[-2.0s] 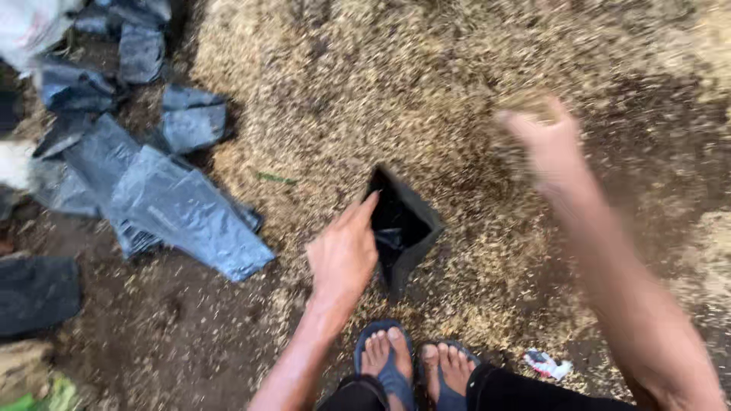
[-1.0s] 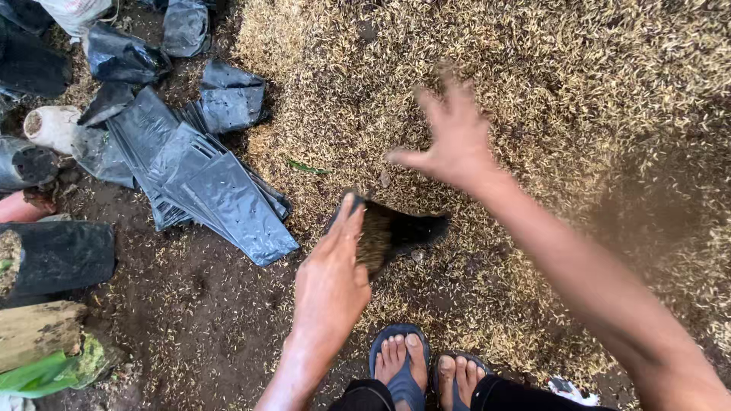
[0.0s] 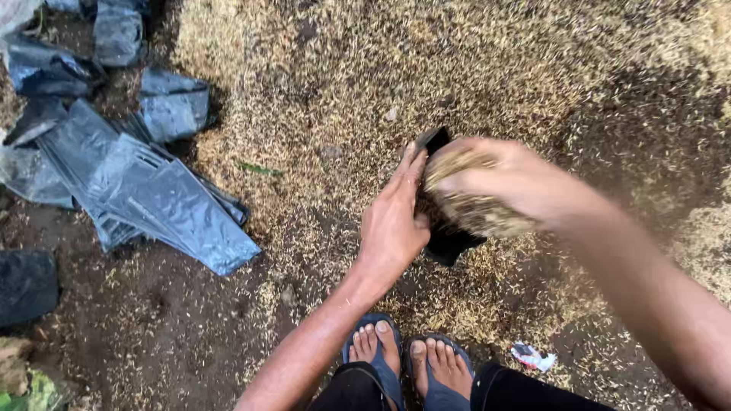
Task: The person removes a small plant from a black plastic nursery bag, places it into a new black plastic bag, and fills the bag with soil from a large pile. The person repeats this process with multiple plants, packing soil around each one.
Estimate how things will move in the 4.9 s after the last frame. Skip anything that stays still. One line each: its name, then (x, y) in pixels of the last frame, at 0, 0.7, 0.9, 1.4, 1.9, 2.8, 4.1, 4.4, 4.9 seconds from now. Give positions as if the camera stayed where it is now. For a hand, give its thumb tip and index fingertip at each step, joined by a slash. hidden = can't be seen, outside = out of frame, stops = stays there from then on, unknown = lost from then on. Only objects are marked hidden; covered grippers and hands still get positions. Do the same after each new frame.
large black nursery bag: (443, 217) (441, 191) (391, 194) (389, 185) (445, 200) (470, 186) (481, 169) (470, 179) (448, 192)
left hand: (407, 228)/(415, 157) (395, 222)/(402, 149) (353, 213)/(351, 146) (351, 207)/(350, 142) (398, 212)/(408, 147) (429, 212)/(444, 148) (433, 242)/(453, 231) (434, 248)/(456, 222) (447, 261)/(457, 247)
right hand: (447, 182)/(442, 165) (502, 167)/(497, 151) (452, 251)/(440, 227) (454, 136)/(453, 144) (497, 191)/(497, 161) (459, 196)/(461, 172) (463, 218)/(466, 220) (462, 213)/(459, 212) (465, 227)/(465, 226)

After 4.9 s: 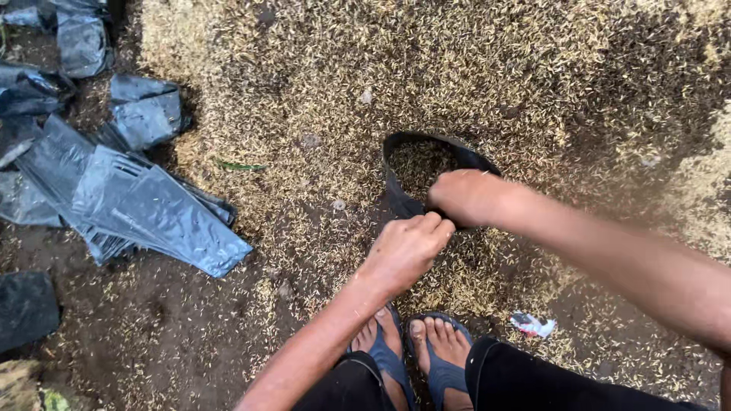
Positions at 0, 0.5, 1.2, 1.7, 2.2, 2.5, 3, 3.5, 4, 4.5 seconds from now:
large black nursery bag: (428, 171) (427, 173) (429, 160) (430, 162) (429, 172) (449, 174) (464, 164) (457, 170) (457, 192) (444, 170)
left hand: (432, 240)/(440, 225) (419, 231)/(433, 209) (420, 236)/(426, 214) (429, 234)/(437, 206) (426, 235)/(438, 218) (415, 225)/(425, 211) (421, 235)/(430, 228) (425, 226)/(433, 209) (401, 184)/(392, 187) (398, 158)/(379, 160)
right hand: (450, 206)/(450, 205) (462, 175)/(454, 175) (444, 197)/(450, 196) (446, 180)/(440, 177) (452, 204)/(450, 208) (443, 202)/(443, 202) (448, 211)/(452, 212) (444, 195)/(441, 198) (508, 170)/(522, 174) (483, 101)/(496, 68)

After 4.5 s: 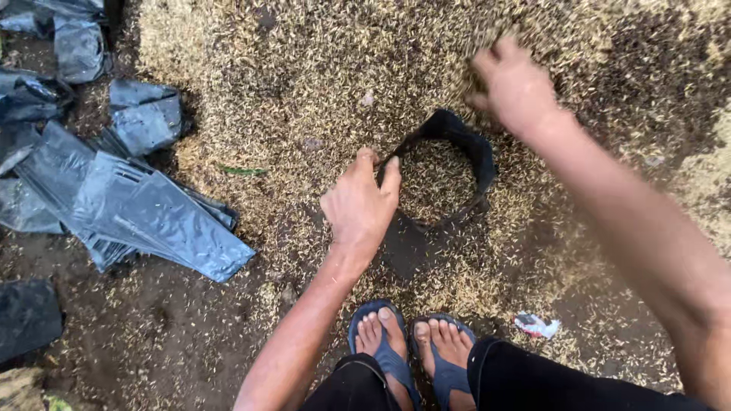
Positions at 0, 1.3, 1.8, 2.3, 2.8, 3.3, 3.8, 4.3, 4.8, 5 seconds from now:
large black nursery bag: (439, 174) (460, 170) (430, 185) stops
branching green seedling: hidden hidden outside outside (665, 256) (666, 247) (689, 261) outside outside outside
small black nursery bag: hidden outside outside outside (622, 316) (606, 301) (598, 285) (626, 285) (595, 121) outside
left hand: (392, 164)/(373, 165) (440, 168)/(425, 149) (518, 322)/(514, 294) (524, 345)/(520, 294) (548, 334)/(547, 253) (572, 345)/(530, 226) (525, 284)/(502, 241) (576, 283)/(558, 229) (686, 55)/(704, 17) outside
right hand: (475, 103)/(486, 70) (601, 201)/(607, 180) outside outside (660, 332)/(652, 293) (652, 257)/(602, 227) (716, 262)/(629, 212) (720, 260)/(666, 222) outside outside

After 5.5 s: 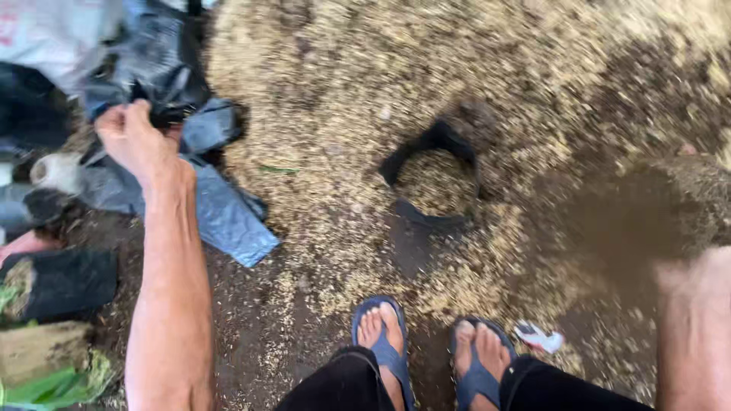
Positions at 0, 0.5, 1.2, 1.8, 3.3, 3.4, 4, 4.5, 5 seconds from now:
branching green seedling: (714, 188) (530, 99) (351, 105) (455, 103) (458, 141) (442, 140) (303, 138) (330, 139) (346, 126)
small black nursery bag: (154, 74) (190, 27) stops
seedling with yellow-tipped leaf: hidden hidden hidden hidden outside outside (677, 161) (582, 161) (608, 172)
small black nursery bag: hidden hidden hidden hidden outside outside (559, 204) (505, 220) (519, 216)
left hand: (140, 99)/(124, 102) (385, 123)/(370, 99) (336, 111)/(354, 108) (426, 68)/(460, 79) (445, 149)/(464, 144) (424, 143)/(444, 133) (310, 151)/(320, 146) (317, 154)/(311, 180) (430, 253)/(425, 248)
right hand: outside/(722, 175) (537, 66)/(506, 96) (409, 129)/(429, 86) (423, 150)/(448, 69) outside outside (568, 253)/(596, 255) (527, 260)/(549, 261) (541, 252)/(564, 264)

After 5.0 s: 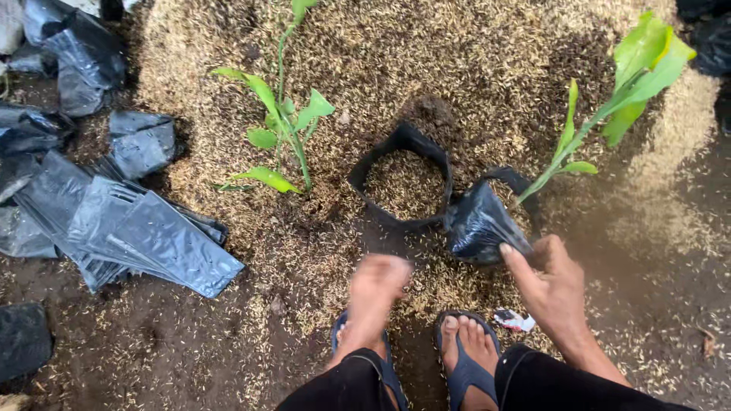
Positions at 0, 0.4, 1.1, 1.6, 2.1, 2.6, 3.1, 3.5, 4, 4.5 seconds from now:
seedling with yellow-tipped leaf: (554, 169) (526, 167) (609, 163) (654, 141) (685, 174) (685, 166) (676, 190) (659, 200) (605, 192) (558, 140)
small black nursery bag: (485, 223) (462, 244) (533, 223) (569, 177) (557, 166) (554, 172) (561, 158) (533, 176) (526, 156) (413, 79)
left hand: (404, 269)/(397, 264) (442, 264)/(448, 233) (482, 270)/(496, 191) (533, 214)/(569, 203) (590, 204)/(604, 78) (626, 200)/(595, 117) (625, 105)/(525, 83) (551, 136)/(515, 133) (625, 71)/(560, 100) (526, 202)/(499, 158)
right hand: (509, 253)/(530, 261) (506, 267)/(507, 264) (571, 194)/(546, 191) (588, 156)/(562, 148) (619, 157)/(590, 136) (615, 157)/(580, 137) (635, 171)/(604, 142) (602, 180)/(570, 154) (580, 178)/(550, 156) (535, 166)/(529, 152)

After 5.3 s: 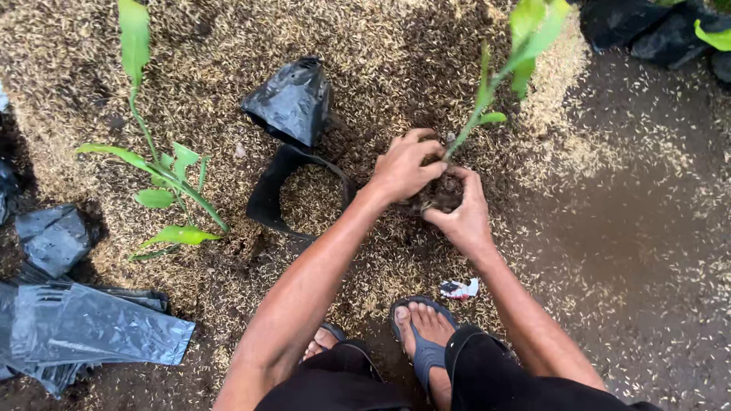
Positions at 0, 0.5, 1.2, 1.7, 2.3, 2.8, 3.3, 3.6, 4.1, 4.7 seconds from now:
branching green seedling: (200, 203) (200, 203) (200, 203) (200, 203) (189, 238) (179, 251) (123, 314) (144, 313) (170, 294) (185, 287)
seedling with yellow-tipped leaf: (455, 146) (414, 145) (462, 136) (455, 137) (450, 73) outside (421, 42) (220, 215) (242, 225) (246, 225)
left hand: (442, 170)/(440, 161) (425, 174)/(421, 145) (333, 242)/(319, 231) (256, 228)/(192, 253) (243, 244)/(202, 240) (241, 250)/(210, 238) (212, 279)/(180, 262) (220, 278)/(188, 272) (244, 277)/(205, 260) (247, 279)/(233, 267)
right hand: (426, 211)/(453, 169) (463, 198)/(462, 164) (428, 188)/(427, 175) (442, 150)/(451, 145) (476, 56)/(479, 47) (486, 54)/(487, 37) (387, 326)/(386, 306) (245, 217)/(254, 205) (244, 257)/(253, 247) (245, 254)/(255, 241)

